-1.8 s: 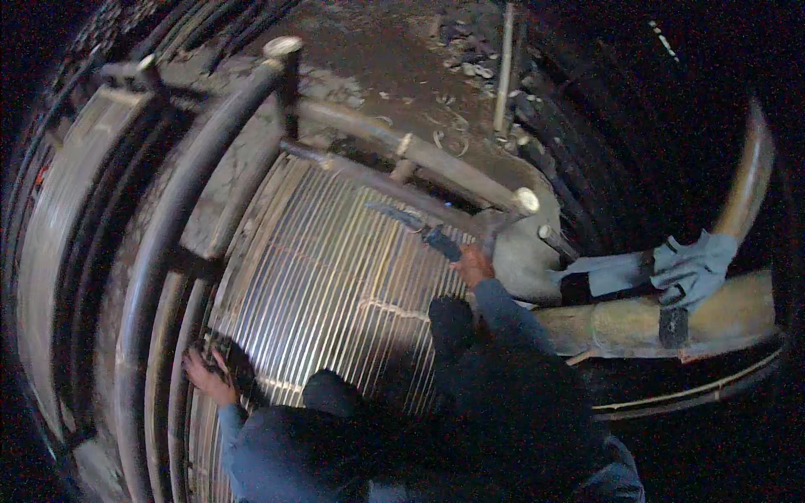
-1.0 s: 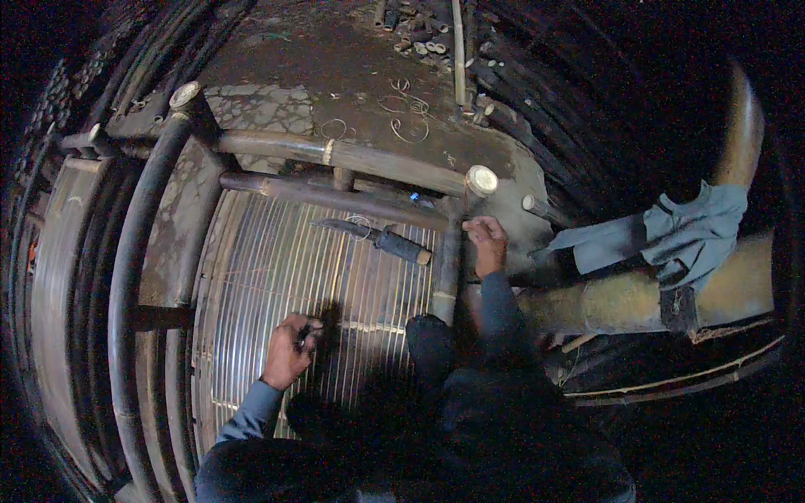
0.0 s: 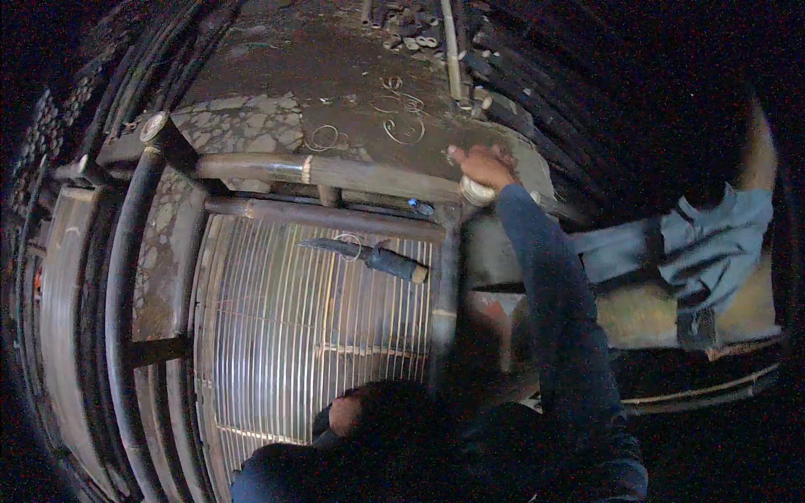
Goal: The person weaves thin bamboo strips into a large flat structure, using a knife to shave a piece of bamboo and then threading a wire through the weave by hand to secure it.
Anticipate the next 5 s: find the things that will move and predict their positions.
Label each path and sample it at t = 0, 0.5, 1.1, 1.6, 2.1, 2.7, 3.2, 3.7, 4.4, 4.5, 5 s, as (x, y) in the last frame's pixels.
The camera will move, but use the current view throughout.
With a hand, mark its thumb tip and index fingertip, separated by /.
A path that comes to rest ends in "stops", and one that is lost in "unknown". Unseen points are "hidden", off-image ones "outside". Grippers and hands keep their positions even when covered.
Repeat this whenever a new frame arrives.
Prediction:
thin copper-coloured wire: (454, 170) (453, 186) (469, 284) (452, 367) (356, 318) (468, 327) (433, 316) (435, 325) (542, 302) (583, 292) (701, 360)
left hand: (367, 412)/(369, 403) (364, 417)/(364, 405) (387, 387)/(392, 365) (397, 364)/(399, 356) (219, 204)/(224, 233) (451, 368)/(447, 364) (442, 356)/(437, 354) (420, 340)/(415, 338) (389, 381)/(402, 338) (441, 333)/(454, 250) (707, 381)/(673, 354)
right hand: (450, 159)/(465, 156) (439, 156)/(447, 162) (502, 335)/(498, 338) (488, 372)/(483, 374) (452, 380)/(446, 380) (493, 345)/(494, 348) (450, 320)/(441, 320) (465, 344)/(457, 346) (569, 304)/(567, 304) (588, 299)/(586, 299) (709, 363)/(693, 350)

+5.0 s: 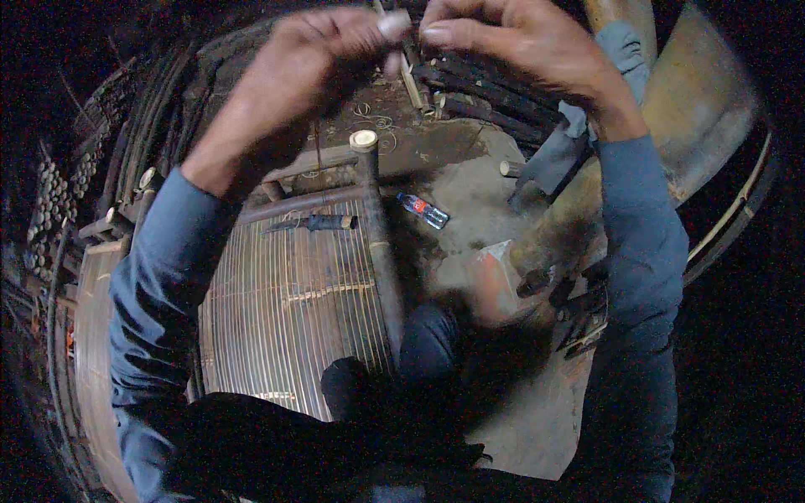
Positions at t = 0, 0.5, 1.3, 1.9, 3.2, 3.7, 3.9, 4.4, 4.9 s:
thin copper-coloured wire: (416, 31) (669, 122) (523, 213) (639, 408) (605, 314) (548, 317) (546, 324) (516, 313) (512, 311)
right hand: (429, 24)/(435, 43) (696, 182)/(681, 182) (690, 428)/(687, 423) (669, 436)/(670, 435) (621, 305)/(613, 305) (601, 340)/(597, 342) (603, 355)/(600, 360) (602, 380)/(601, 385) (604, 392)/(602, 392)

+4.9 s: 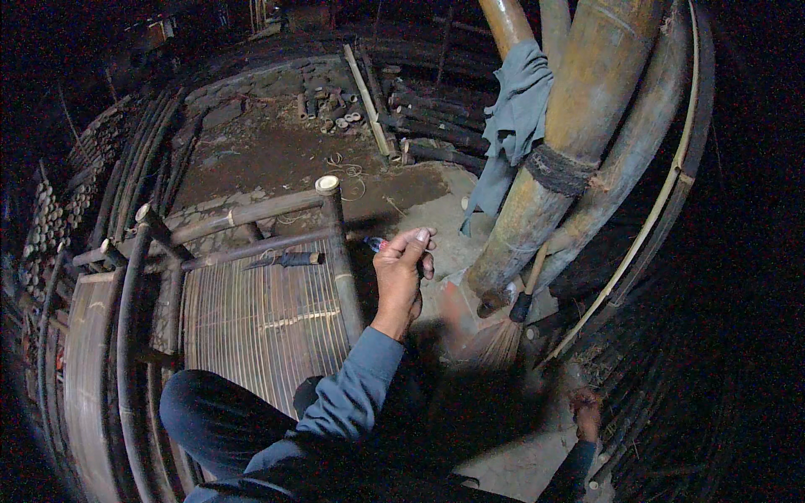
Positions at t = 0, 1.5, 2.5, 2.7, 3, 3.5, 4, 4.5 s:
thin copper-coloured wire: (463, 324) hidden hidden hidden hidden (348, 143) (176, 156) (118, 237)
left hand: (423, 236)/(432, 234) (427, 127)/(430, 138) (599, 218)/(596, 215) (428, 87)/(463, 63) (238, 60)/(235, 48) (344, 137)/(346, 161) (142, 167)/(143, 189) (126, 259)/(131, 260)
right hand: (577, 396)/(575, 397) (594, 355)/(593, 353) (641, 388)/(641, 386) (651, 418)/(651, 416) (665, 401)/(664, 401) (359, 153)/(367, 153) (254, 133)/(259, 135) (170, 96)/(165, 104)

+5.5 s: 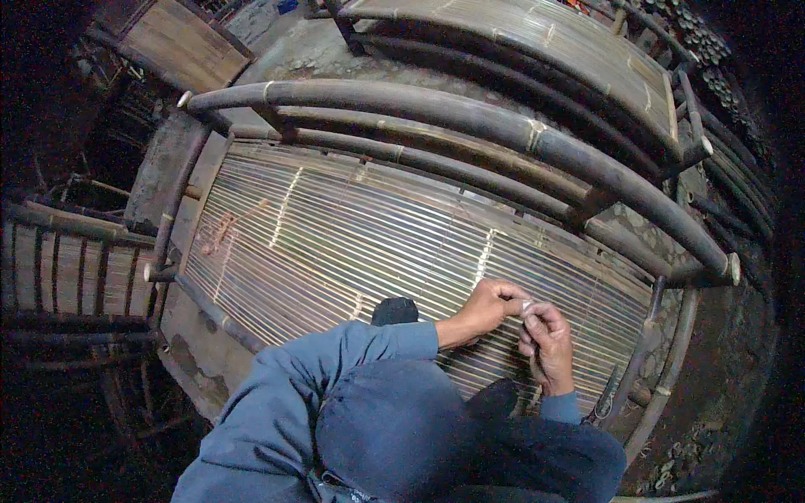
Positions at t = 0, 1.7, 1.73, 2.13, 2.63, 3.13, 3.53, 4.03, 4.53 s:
thin copper-coloured wire: (527, 307) (559, 329) (559, 327) (584, 334) (559, 324) (562, 313) stops
left hand: (525, 305)/(527, 301) (559, 309)/(560, 313) (560, 307)/(561, 312) (552, 305)/(550, 314) (564, 304)/(564, 307) (569, 289)/(568, 292) (568, 304)/(568, 305) stops
right hand: (531, 315)/(529, 313) (561, 343)/(559, 338) (559, 344)/(557, 339) (579, 349)/(576, 348) (558, 340)/(554, 337) (559, 340)/(557, 337) (571, 322)/(564, 321) (564, 324)/(558, 322) (570, 318)/(571, 311)

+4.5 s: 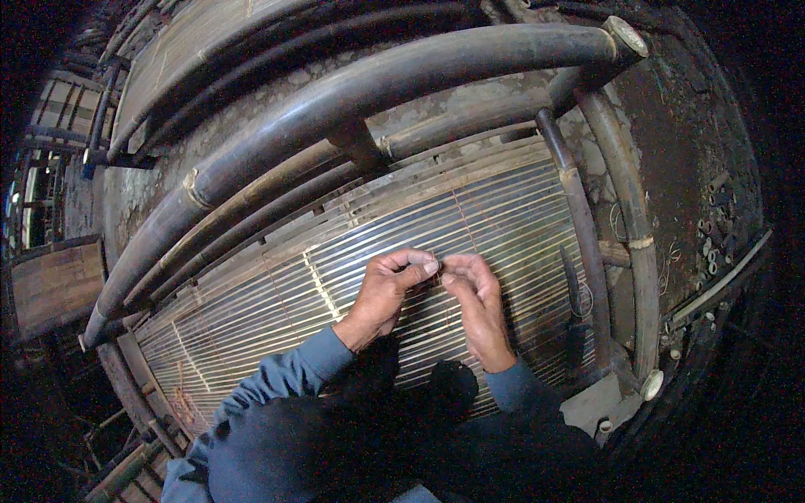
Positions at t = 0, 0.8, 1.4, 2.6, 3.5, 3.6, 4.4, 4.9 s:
thin copper-coloured wire: (440, 269) (469, 226) (463, 211) (455, 159) (460, 159) (457, 176) (463, 168) (453, 176)
left hand: (432, 265)/(436, 262) (457, 186)/(475, 180) (453, 157)/(452, 159) (451, 149)/(448, 150) (458, 150)/(460, 154) (458, 156)/(460, 162) (458, 161)/(457, 165) (444, 169)/(454, 173)
right hand: (448, 274)/(448, 261) (563, 279)/(562, 280) (552, 257)/(551, 257) (463, 161)/(466, 165) (461, 164)/(462, 154) (465, 166)/(461, 145) (469, 164)/(467, 164) (465, 185)/(461, 171)

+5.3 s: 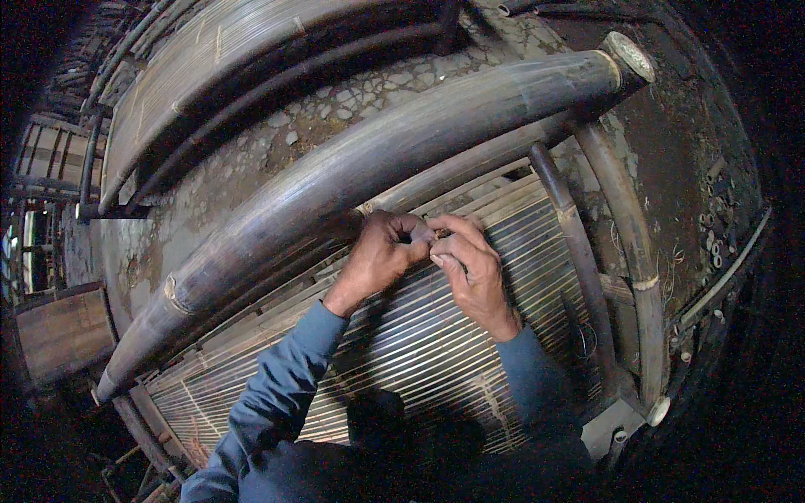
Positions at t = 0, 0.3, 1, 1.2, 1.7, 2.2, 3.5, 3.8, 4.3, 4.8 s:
thin copper-coloured wire: (433, 244) (440, 231) (444, 231) (444, 232) (431, 232) (445, 269) (444, 251) (448, 239) (445, 231) (448, 245)
left hand: (426, 240)/(426, 242) (436, 227)/(433, 224) (432, 220)/(432, 216) (430, 223)/(434, 215) (420, 225)/(416, 220) (442, 274)/(443, 278) (437, 251)/(430, 248) (442, 239)/(440, 230) (438, 231)/(436, 221) (440, 226)/(433, 221)
right hand: (444, 252)/(441, 246) (442, 230)/(443, 228) (449, 223)/(446, 222) (447, 221)/(445, 222) (439, 231)/(438, 235) (456, 281)/(453, 266) (455, 254)/(452, 249) (451, 228)/(454, 223) (449, 227)/(449, 225) (450, 227)/(445, 222)

